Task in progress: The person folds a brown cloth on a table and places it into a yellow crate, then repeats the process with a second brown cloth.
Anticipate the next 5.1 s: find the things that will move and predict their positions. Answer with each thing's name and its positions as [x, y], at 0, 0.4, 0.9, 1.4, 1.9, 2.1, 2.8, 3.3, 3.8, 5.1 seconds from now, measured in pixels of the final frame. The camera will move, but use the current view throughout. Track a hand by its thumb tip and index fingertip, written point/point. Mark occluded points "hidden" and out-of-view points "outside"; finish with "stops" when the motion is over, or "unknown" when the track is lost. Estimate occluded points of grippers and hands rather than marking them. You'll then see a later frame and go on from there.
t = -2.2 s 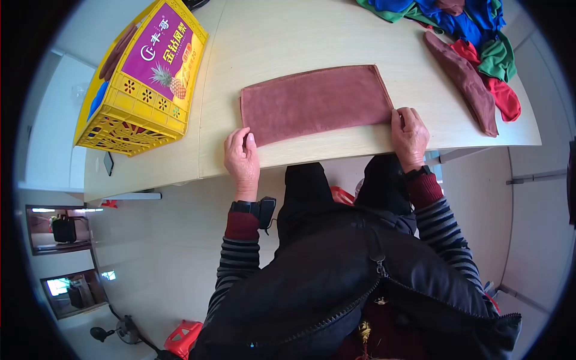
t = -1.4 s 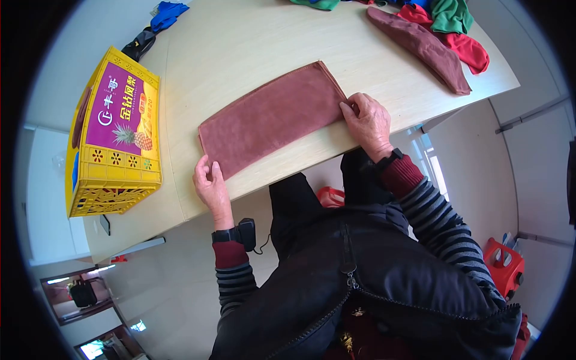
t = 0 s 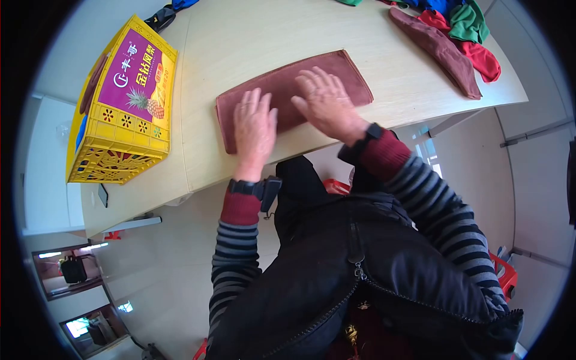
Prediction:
brown cloth: [290, 97] [293, 98] [284, 97] [287, 95] [283, 98] [286, 97] [274, 95] [330, 83] [327, 88] [313, 87]
left hand: [274, 111]/[266, 93] [268, 115]/[256, 95] [247, 108]/[232, 93] [260, 97]/[250, 81] [233, 113]/[216, 117] [238, 113]/[225, 118] [221, 79]/[226, 74] [331, 68]/[325, 72] [297, 63]/[293, 67] [292, 90]/[286, 74]
right hand: [296, 97]/[299, 77] [323, 95]/[328, 72] [320, 83]/[322, 58] [308, 81]/[310, 59] [338, 75]/[342, 54] [305, 87]/[305, 62] [274, 104]/[276, 79] [303, 144]/[299, 126] [302, 144]/[302, 118] [332, 82]/[338, 61]

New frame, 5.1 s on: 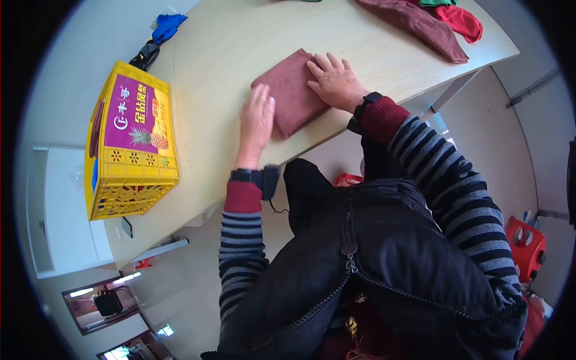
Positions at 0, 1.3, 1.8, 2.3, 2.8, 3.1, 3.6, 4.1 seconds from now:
left hand: [272, 100]/[265, 85] [298, 122]/[286, 103] [287, 121]/[281, 100] [286, 125]/[282, 102] [275, 106]/[266, 89] [278, 96]/[264, 81] [276, 96]/[260, 82] [291, 104]/[274, 88]
right hand: [309, 82]/[311, 60] [304, 111]/[292, 86] [323, 94]/[309, 80] [333, 95]/[314, 78] [281, 91]/[272, 69] [284, 92]/[282, 70] [294, 82]/[295, 58] [293, 98]/[290, 77]

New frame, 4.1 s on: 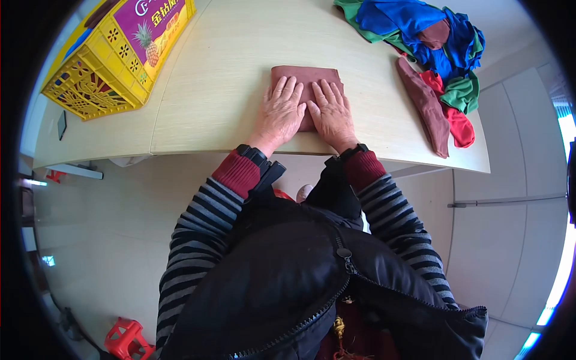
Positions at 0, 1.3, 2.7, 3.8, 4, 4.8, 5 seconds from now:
brown cloth: [307, 96] [306, 109] [309, 112] [312, 110] [312, 106] stops
left hand: [303, 106]/[299, 84] [319, 103]/[311, 83] [318, 101]/[307, 78] [326, 102]/[324, 81] [313, 111]/[309, 89] [304, 108]/[301, 84] [305, 112]/[305, 89]
right hand: [310, 103]/[317, 84] [310, 108]/[317, 84] [320, 106]/[329, 85] [318, 118]/[330, 98] [312, 115]/[323, 96] [306, 131]/[318, 105] [302, 138]/[314, 110]

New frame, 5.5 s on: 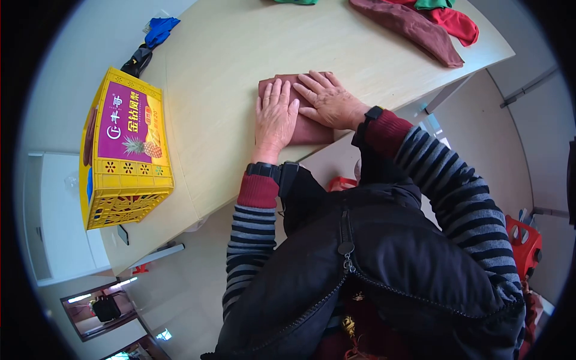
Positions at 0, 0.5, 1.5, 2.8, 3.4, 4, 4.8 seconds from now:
brown cloth: [297, 108] [295, 113] [186, 215] [91, 162] [95, 170] hidden hidden
brown cloth: [411, 27] [411, 27] [411, 27] [411, 27] [411, 27] [411, 27] [388, 15]
left hand: [296, 102]/[284, 82] [291, 125]/[278, 103] [162, 238]/[159, 218] [77, 169]/[80, 163] [84, 185]/[83, 189] [99, 171]/[99, 174] [191, 135]/[194, 131]
right hand: [301, 110]/[297, 82] [295, 100]/[293, 75] [294, 132]/[283, 111] [298, 124]/[290, 105] [299, 124]/[292, 108] [320, 107]/[317, 95] [372, 26]/[373, 26]

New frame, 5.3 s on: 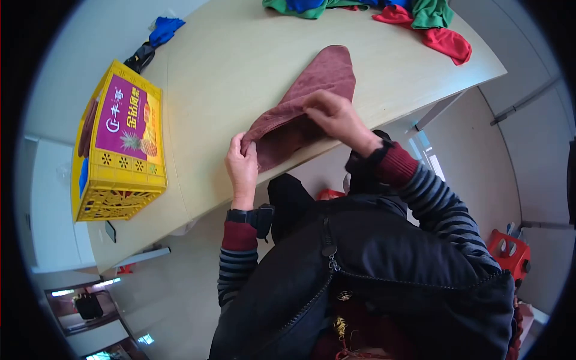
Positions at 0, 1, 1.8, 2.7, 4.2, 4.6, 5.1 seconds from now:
brown cloth: [301, 108] [277, 115] [256, 98] [238, 42] [281, 110] [283, 115] [285, 113]
left hand: [255, 141]/[246, 132] [216, 144]/[211, 139] [114, 118]/[129, 107] [161, 94]/[157, 97] [237, 175]/[237, 175] [249, 138]/[237, 120] [245, 134]/[233, 115]
right hand: [305, 118]/[302, 106] [350, 66]/[339, 61] outside outside [322, 130]/[314, 121] [300, 130]/[295, 110] [326, 94]/[325, 69]

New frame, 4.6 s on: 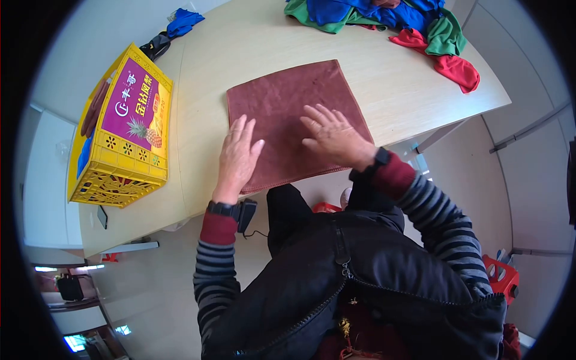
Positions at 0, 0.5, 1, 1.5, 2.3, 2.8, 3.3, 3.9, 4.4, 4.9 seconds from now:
left hand: [260, 143]/[251, 123] [256, 138]/[245, 118] [251, 112]/[240, 97] [271, 88]/[264, 75] [259, 115]/[245, 98] [260, 145]/[247, 128] [283, 149]/[269, 125] [240, 172]/[227, 154] [269, 190]/[261, 160] [244, 201]/[250, 186]
right hand: [311, 141]/[308, 121] [339, 109]/[341, 84] [331, 87]/[339, 69] [280, 85]/[282, 68] [312, 107]/[317, 84] [333, 128]/[334, 107] [300, 153]/[294, 126] [374, 134]/[375, 112] [347, 165]/[332, 135] [365, 163]/[346, 145]

